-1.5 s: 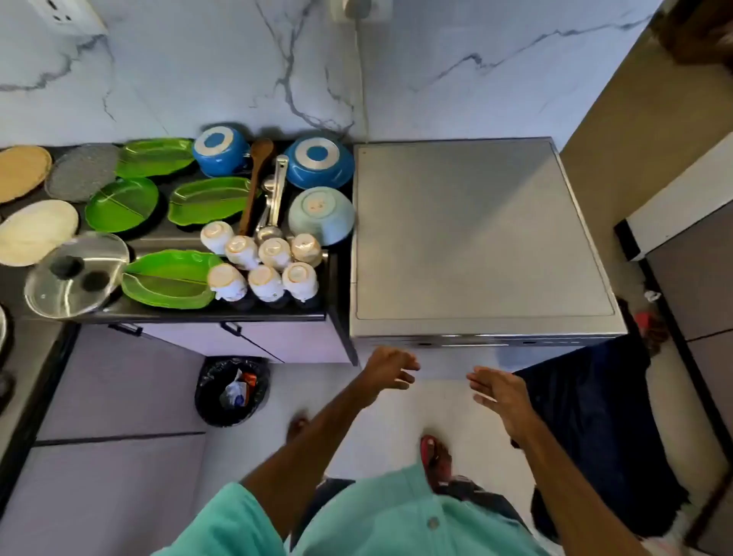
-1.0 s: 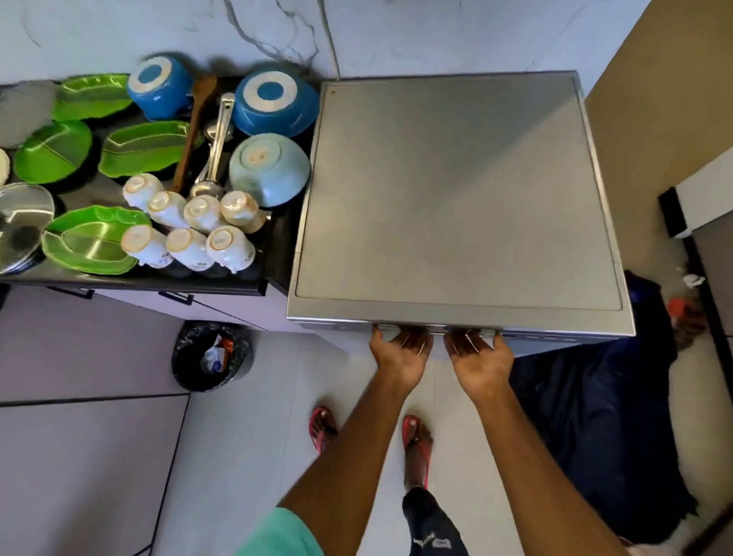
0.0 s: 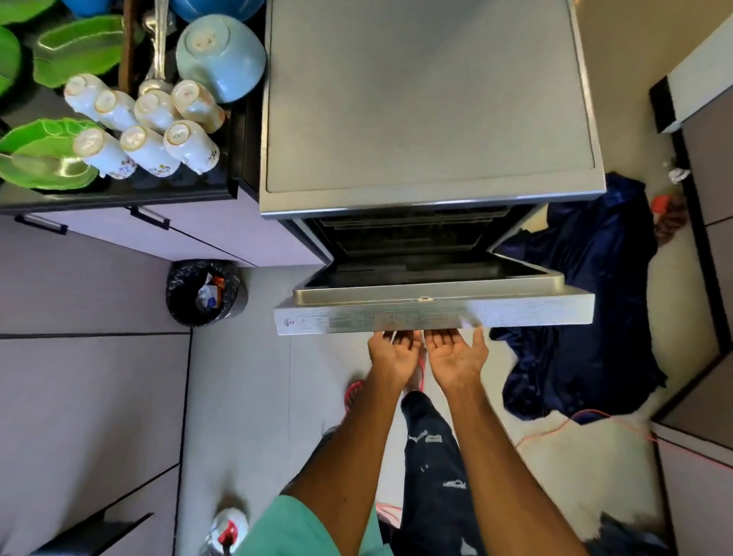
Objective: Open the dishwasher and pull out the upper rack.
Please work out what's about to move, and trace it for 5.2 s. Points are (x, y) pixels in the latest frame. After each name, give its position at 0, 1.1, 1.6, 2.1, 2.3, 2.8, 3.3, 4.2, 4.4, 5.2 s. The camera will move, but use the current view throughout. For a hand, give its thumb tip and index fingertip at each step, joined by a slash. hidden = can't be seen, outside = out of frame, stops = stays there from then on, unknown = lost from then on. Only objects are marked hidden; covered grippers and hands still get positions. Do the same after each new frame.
dishwasher door: (429, 292) (422, 339) (416, 344) (414, 338) (415, 338) (414, 337) (409, 348) stops
left hand: (390, 323)/(400, 315) (413, 375)/(404, 375) (404, 422)/(406, 410) (395, 434)/(404, 410) (396, 430)/(405, 410) (390, 425)/(397, 409) (368, 419)/(367, 409) (353, 324)/(352, 319) (358, 291)/(357, 258) (359, 280)/(369, 262)
right hand: (473, 324)/(443, 319) (422, 375)/(427, 374) (416, 421)/(425, 401) (410, 425)/(419, 405) (411, 419)/(420, 404) (410, 420)/(420, 404) (398, 427)/(409, 408) (401, 308)/(402, 306) (405, 284)/(417, 261) (427, 281)/(425, 277)

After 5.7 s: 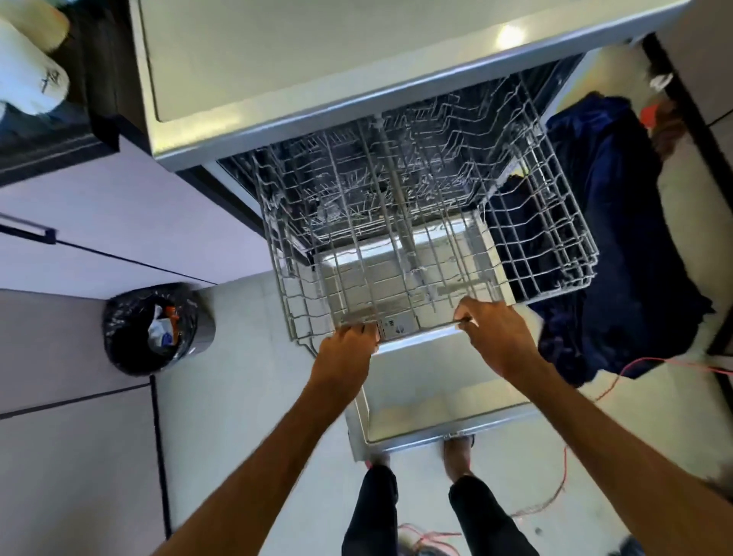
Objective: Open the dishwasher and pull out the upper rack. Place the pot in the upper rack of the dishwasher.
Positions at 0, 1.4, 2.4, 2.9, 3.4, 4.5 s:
upper wire dishwasher rack: (412, 224) (427, 277) (230, 131) stops
left hand: (369, 342)/(373, 332) (367, 483)/(375, 442) (167, 507)/(192, 492) outside unknown
right hand: (466, 324)/(460, 322) (497, 440)/(485, 410) (308, 442)/(305, 429) (78, 347)/(45, 355) unknown

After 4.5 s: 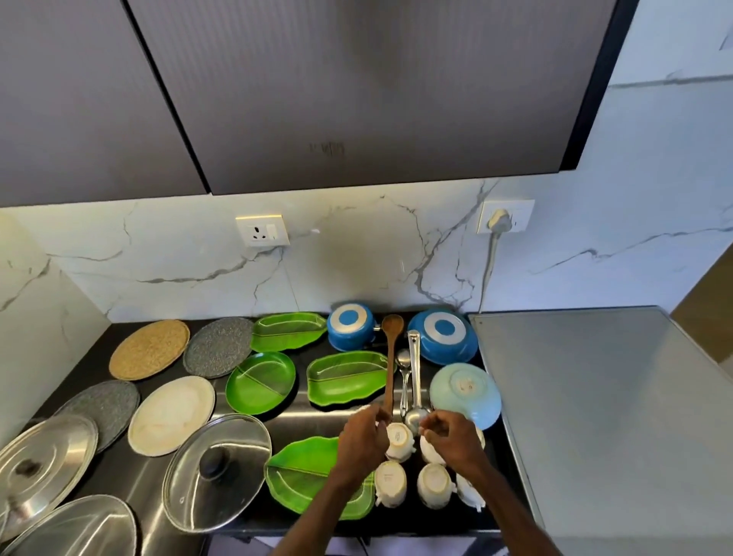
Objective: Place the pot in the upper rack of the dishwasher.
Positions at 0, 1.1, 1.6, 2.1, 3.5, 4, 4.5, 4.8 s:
wooden spoon: (391, 361) (391, 361) (391, 361) (391, 361) (380, 374) (372, 395) (355, 406) (355, 406)
left hand: (382, 427)/(386, 422) (377, 400)/(383, 400) (395, 388)/(403, 386) (391, 359)/(394, 358) (364, 372)/(368, 375) (354, 392)/(360, 386) (364, 337)/(365, 341) (375, 323)/(380, 317)
right hand: (425, 437)/(421, 428) (434, 428)/(431, 413) (463, 401)/(466, 388) (440, 366)/(449, 354) (421, 371)/(422, 364) (414, 346)/(411, 338) (404, 341)/(397, 329) (405, 341)/(397, 330)

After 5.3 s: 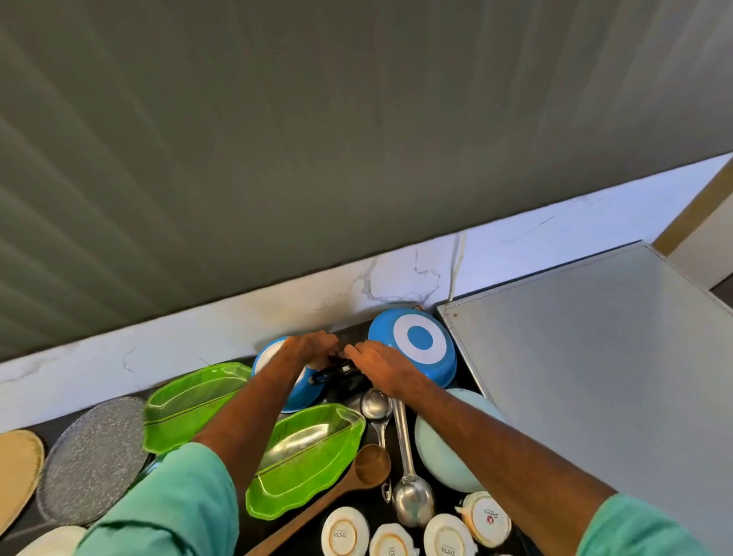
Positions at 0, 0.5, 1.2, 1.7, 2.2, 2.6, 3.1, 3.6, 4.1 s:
small blue saucepan: (286, 373) (281, 372) (274, 345) (304, 380) outside outside outside outside outside
blue frying pan: (415, 346) (414, 340) (382, 324) (402, 359) outside outside outside outside outside
left hand: (327, 359)/(331, 358) (317, 363)/(323, 346) (292, 365)/(294, 344) (318, 421)/(320, 390) outside outside outside outside outside
right hand: (369, 365)/(355, 353) (375, 356)/(359, 342) (360, 332)/(364, 309) (377, 397)/(387, 368) outside outside outside outside outside

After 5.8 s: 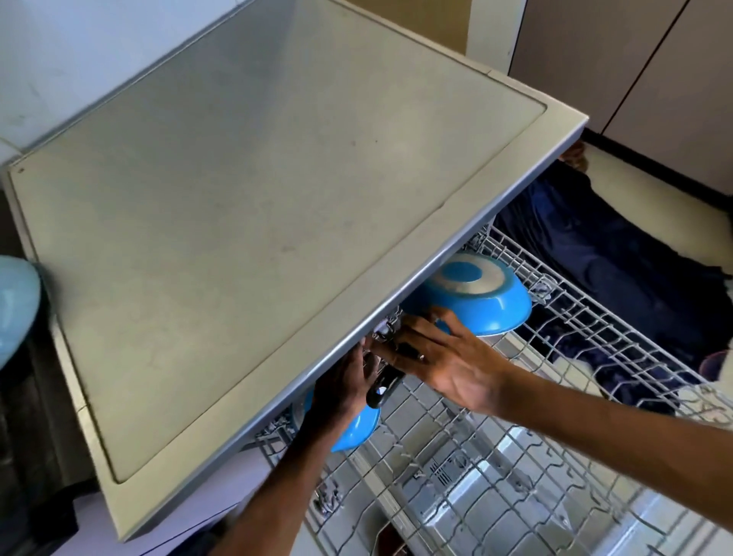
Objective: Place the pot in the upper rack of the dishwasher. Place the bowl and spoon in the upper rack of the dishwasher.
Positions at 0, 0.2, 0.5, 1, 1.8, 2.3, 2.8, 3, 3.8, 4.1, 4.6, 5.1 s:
small blue saucepan: hidden (344, 421) (344, 420) (329, 409) (329, 409) (326, 413) (326, 413) (326, 413) (326, 413) hidden hidden hidden
blue frying pan: (472, 292) (466, 298) (460, 301) (467, 307) (462, 306) (462, 306) (462, 306) (462, 306) (462, 306) hidden hidden hidden
pale blue bowl: (14, 307) (14, 307) (14, 307) (14, 307) (14, 307) (14, 307) (14, 307) (14, 307) (14, 307) (14, 307) (12, 313) (61, 327)
right hand: (419, 354)/(379, 335) (426, 370)/(378, 348) (425, 375)/(377, 351) (404, 349)/(389, 333) (455, 377)/(449, 342) (472, 545)/(431, 510) outside unknown

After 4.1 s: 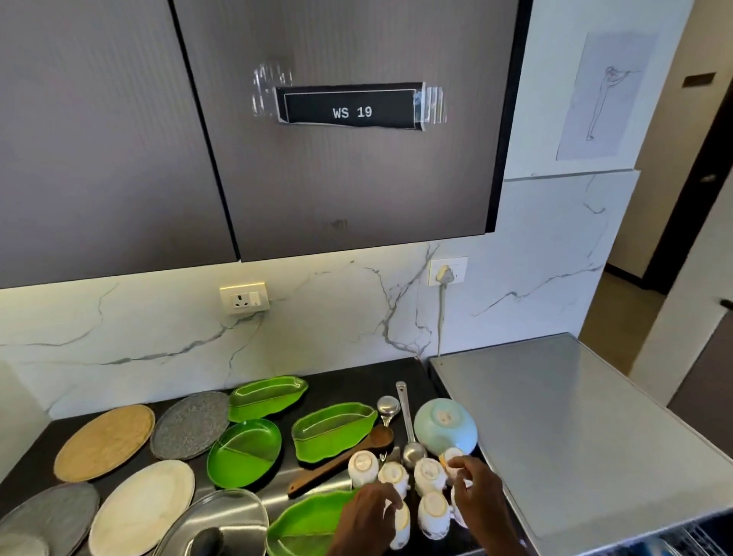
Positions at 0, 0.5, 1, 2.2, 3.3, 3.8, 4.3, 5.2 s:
pale blue bowl: (446, 426) (442, 427) (440, 441) (445, 426) (450, 429) (450, 430) (437, 433) (528, 509)
long steel serving spoon: (408, 423) (408, 423) (408, 423) (408, 423) (405, 413) (396, 398) (363, 428) (459, 478)
left hand: (390, 516)/(396, 508) (400, 419)/(400, 423) (398, 412)/(399, 416) (394, 422)/(393, 423) (415, 415)/(404, 412) (407, 403)/(398, 401) (368, 427)/(363, 430) (494, 472)/(481, 487)
right hand: (460, 482)/(450, 471) (450, 411)/(461, 403) (434, 406)/(465, 407) (457, 392)/(457, 401) (465, 394)/(457, 398) (464, 395)/(455, 397) (453, 397)/(445, 402) (563, 488)/(549, 487)

